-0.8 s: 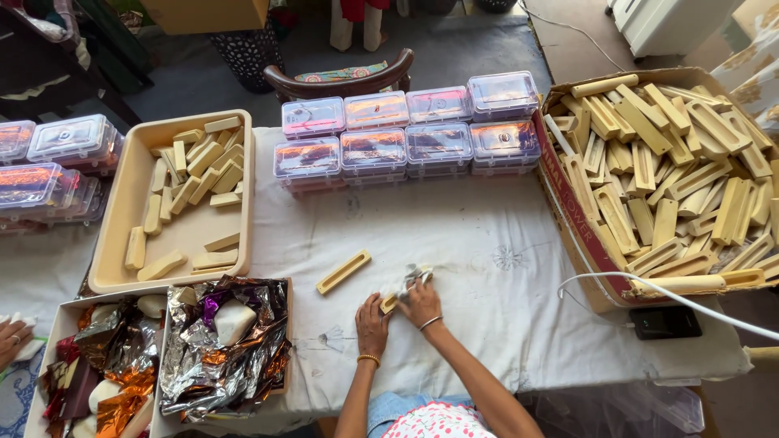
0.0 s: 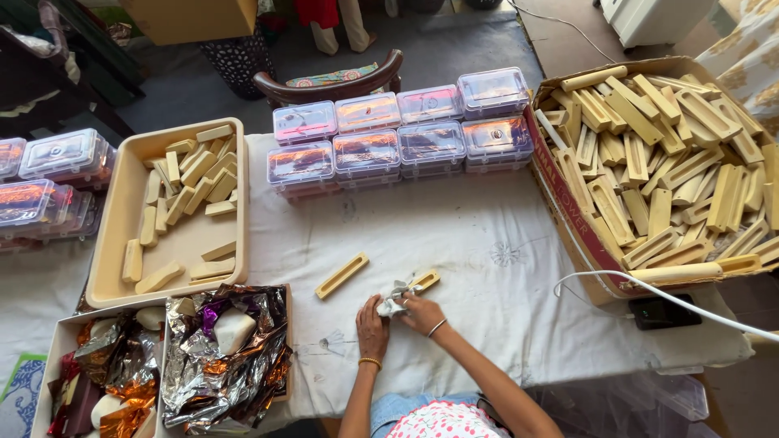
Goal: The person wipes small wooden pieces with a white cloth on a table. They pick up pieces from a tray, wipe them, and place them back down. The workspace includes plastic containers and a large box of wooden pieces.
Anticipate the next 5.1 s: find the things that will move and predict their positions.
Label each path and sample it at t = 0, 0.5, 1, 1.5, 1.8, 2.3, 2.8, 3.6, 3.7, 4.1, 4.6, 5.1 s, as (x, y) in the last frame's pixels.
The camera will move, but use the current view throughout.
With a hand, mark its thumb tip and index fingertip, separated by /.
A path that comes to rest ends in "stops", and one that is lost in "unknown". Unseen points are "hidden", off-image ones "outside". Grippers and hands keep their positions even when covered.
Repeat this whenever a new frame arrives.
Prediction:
white wiping cloth: (393, 302) (422, 284) (414, 286) (413, 282) (393, 303) (408, 285) (395, 302) (393, 299) (379, 300) (419, 277) (374, 301) (422, 275)
left hand: (382, 314)/(381, 298) (392, 316)/(385, 300) (393, 315)/(384, 300) (387, 315)/(380, 300) (382, 314)/(378, 299) (388, 313)/(378, 300) (386, 314)/(377, 301) (386, 314)/(372, 301) (376, 312)/(370, 299) (389, 313)/(374, 301) (380, 319)/(365, 294) (378, 313)/(378, 297)
right hand: (396, 319)/(397, 299) (418, 312)/(420, 288) (408, 303)/(417, 286) (411, 291)/(410, 281) (404, 311)/(398, 296) (413, 292)/(411, 285) (408, 308)/(399, 299) (382, 328)/(391, 289) (372, 330)/(372, 304) (415, 281)/(412, 273) (385, 306)/(373, 295) (425, 278)/(419, 275)

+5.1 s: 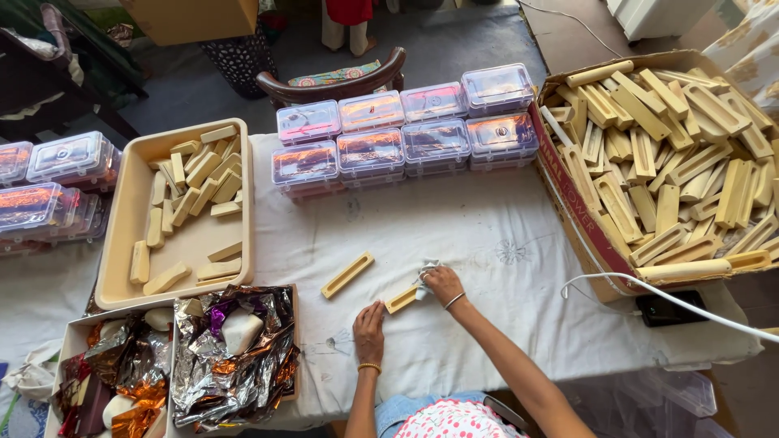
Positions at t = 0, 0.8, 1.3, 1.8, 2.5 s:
white wiping cloth: (425, 277) (424, 281) (388, 297) (433, 274) (420, 285)
right hand: (428, 280)/(422, 277) (427, 285)/(421, 276) (392, 316)/(380, 307) (432, 287)/(426, 284) (421, 291)/(416, 284)

